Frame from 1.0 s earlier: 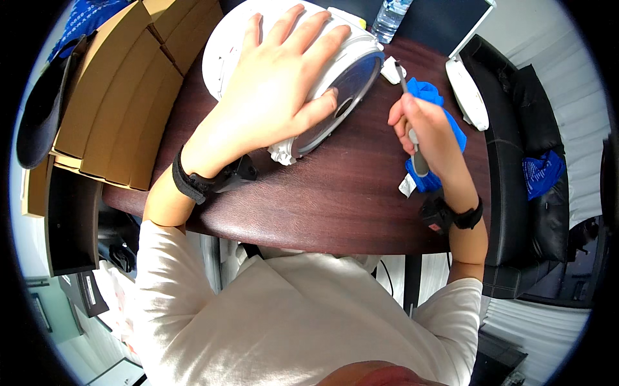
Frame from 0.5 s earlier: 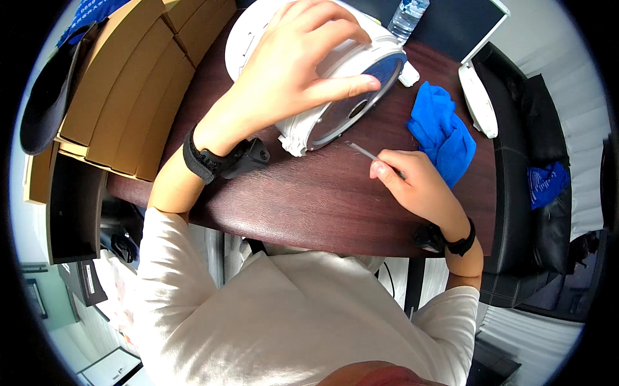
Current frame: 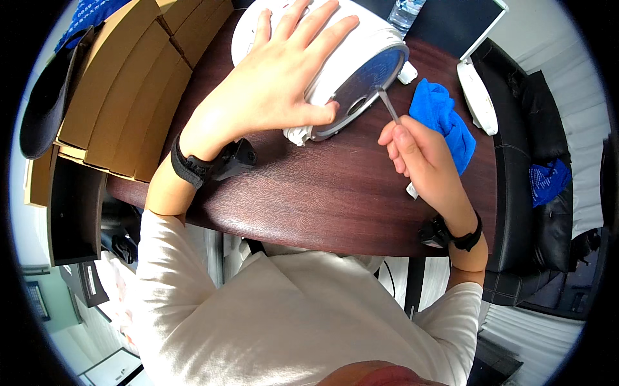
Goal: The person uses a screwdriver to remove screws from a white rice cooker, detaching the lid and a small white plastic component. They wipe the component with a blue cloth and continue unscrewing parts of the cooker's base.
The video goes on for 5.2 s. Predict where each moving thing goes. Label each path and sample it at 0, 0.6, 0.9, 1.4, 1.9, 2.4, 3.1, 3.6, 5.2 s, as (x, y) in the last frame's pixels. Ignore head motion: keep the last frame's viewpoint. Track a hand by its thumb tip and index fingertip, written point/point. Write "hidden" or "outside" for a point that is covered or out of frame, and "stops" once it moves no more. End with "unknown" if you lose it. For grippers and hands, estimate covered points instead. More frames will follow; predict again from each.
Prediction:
white rice cooker: (319, 58) (335, 58) (334, 58) (333, 58) (332, 55) stops
grey-handled flathead screwdriver: (401, 130) (383, 128) (390, 128) (391, 120) (436, 101) (433, 105) (402, 130) (402, 120) (437, 98)
left hand: (329, 102)/(362, 19) (348, 79)/(355, 6) (336, 83)/(373, 21) (337, 81)/(376, 20) (338, 80)/(373, 20) (335, 79)/(366, 19) (336, 80)/(367, 20) (337, 79)/(369, 19) (331, 79)/(363, 18)
right hand: (392, 130)/(384, 147) (372, 126)/(370, 134) (376, 117)/(371, 129) (377, 113)/(378, 118) (412, 96)/(412, 84) (411, 99)/(410, 89) (391, 110)/(375, 121) (388, 110)/(383, 109) (420, 99)/(408, 78)

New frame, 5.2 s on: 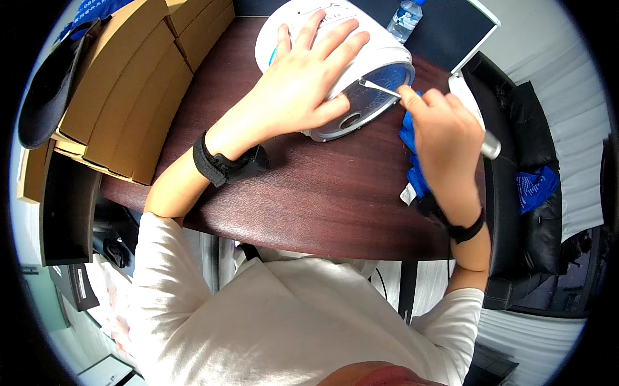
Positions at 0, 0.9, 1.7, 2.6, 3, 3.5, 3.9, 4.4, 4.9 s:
grey-handled flathead screwdriver: (431, 110) (388, 133) (433, 111) (387, 146) (385, 144) (429, 110) (396, 133) (392, 133) (390, 138)
right hand: (416, 110)/(406, 91) (378, 121)/(364, 118) (415, 106)/(407, 89) (376, 125)/(359, 128) (374, 125)/(359, 128) (413, 107)/(401, 88) (385, 121)/(372, 117) (379, 121)/(367, 120) (377, 125)/(365, 124)

